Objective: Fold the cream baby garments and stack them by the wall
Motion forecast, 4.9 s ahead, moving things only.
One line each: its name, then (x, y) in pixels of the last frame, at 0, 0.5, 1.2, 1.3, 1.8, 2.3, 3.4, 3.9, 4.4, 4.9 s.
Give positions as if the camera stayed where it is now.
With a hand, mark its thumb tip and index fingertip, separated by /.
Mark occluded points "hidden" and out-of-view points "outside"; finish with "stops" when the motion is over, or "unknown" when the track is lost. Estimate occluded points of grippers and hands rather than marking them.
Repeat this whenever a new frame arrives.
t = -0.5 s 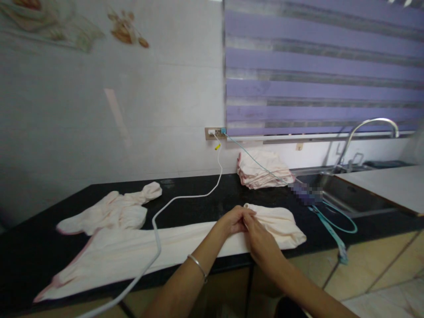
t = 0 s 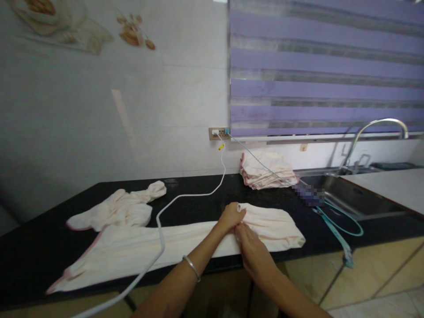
cream baby pants with pink cuffs: (195, 240) (190, 242) (194, 244) (195, 244) (215, 239) (214, 240) (190, 248) (196, 242) (213, 242) (216, 236)
left hand: (246, 210)/(245, 212) (244, 224)/(244, 214) (241, 233)/(235, 217) (240, 236)/(235, 220) (245, 235)/(239, 220) (239, 235)/(234, 220) unknown
right hand: (248, 248)/(233, 226) (268, 226)/(265, 222) (279, 226)/(287, 227) (281, 221)/(283, 220) (302, 205)/(306, 205) (284, 191)/(286, 190) (192, 242)/(192, 228) (196, 252)/(195, 233) (197, 251)/(195, 231) (232, 216)/(230, 218)

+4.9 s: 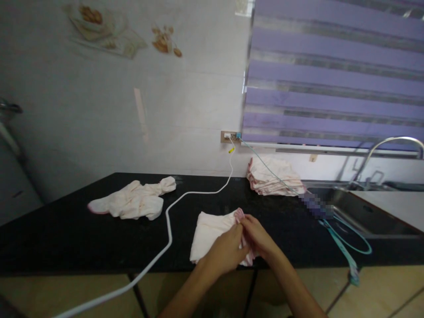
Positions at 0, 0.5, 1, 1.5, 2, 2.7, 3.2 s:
cream baby pants with pink cuffs: (222, 235) (228, 240) (224, 241) (228, 239) (220, 208) (220, 214) (221, 214)
left hand: (247, 245)/(248, 230) (218, 235)/(221, 219) (213, 240)/(205, 223) (212, 231)/(207, 235) (206, 204)/(206, 197) (207, 207)/(209, 205) (208, 206)/(209, 204)
right hand: (239, 218)/(236, 219) (228, 226)/(224, 210) (239, 237)/(237, 220) (245, 229)/(253, 224) (236, 207)/(239, 195) (234, 210)/(234, 204) (234, 211)/(233, 204)

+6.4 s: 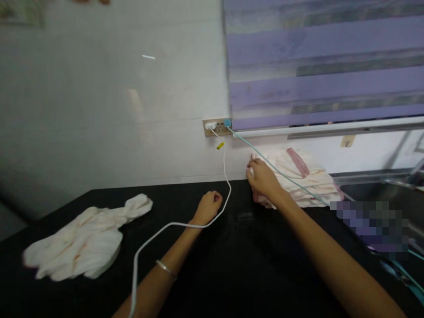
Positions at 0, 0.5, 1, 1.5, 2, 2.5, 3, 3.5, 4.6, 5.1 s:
left hand: (222, 199)/(222, 201) (214, 240)/(215, 241) (216, 246)/(216, 248) (217, 246)/(214, 250) (217, 246)/(215, 250) (216, 245)/(213, 251) (217, 245)/(213, 250) (217, 245)/(214, 250) (150, 213)/(130, 210) (167, 218)/(168, 214)
right hand: (248, 172)/(247, 171) (221, 242)/(223, 243) (222, 247)/(226, 251) stops

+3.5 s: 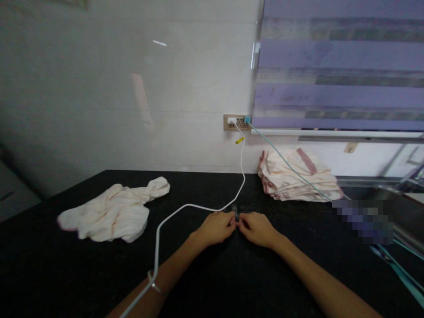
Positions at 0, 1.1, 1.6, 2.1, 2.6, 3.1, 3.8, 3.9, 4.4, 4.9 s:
cream baby pants with pink cuffs: (114, 214) (115, 212) (114, 214) (125, 217) (129, 221) (152, 217) (214, 215) (218, 215) (219, 216) (223, 215)
left hand: (234, 224)/(231, 227) (170, 194)/(152, 189) (186, 199)/(185, 196) (242, 241)/(246, 245) (234, 213)/(238, 213) (187, 199)/(180, 196) (236, 228)/(241, 208) (229, 229)/(235, 204) (200, 228)/(198, 224) (228, 199)/(221, 220)
right hand: (240, 224)/(242, 228) (240, 224)/(243, 229) (240, 225)/(243, 229) (245, 211)/(242, 203) (244, 221)/(240, 221) (274, 201)/(274, 199) (250, 212)/(248, 213) (255, 208)/(254, 211) (255, 204)/(252, 203) (229, 227)/(230, 214)

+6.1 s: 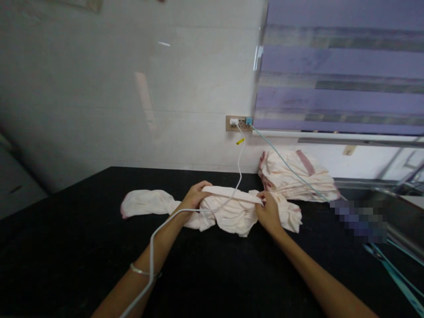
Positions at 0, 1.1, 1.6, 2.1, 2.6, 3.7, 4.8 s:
left hand: (213, 194)/(213, 189) (207, 196)/(210, 194) (215, 204)/(209, 204) (198, 187)/(190, 187) (232, 208)/(228, 204) (247, 217)/(245, 221) (233, 257)/(239, 252)

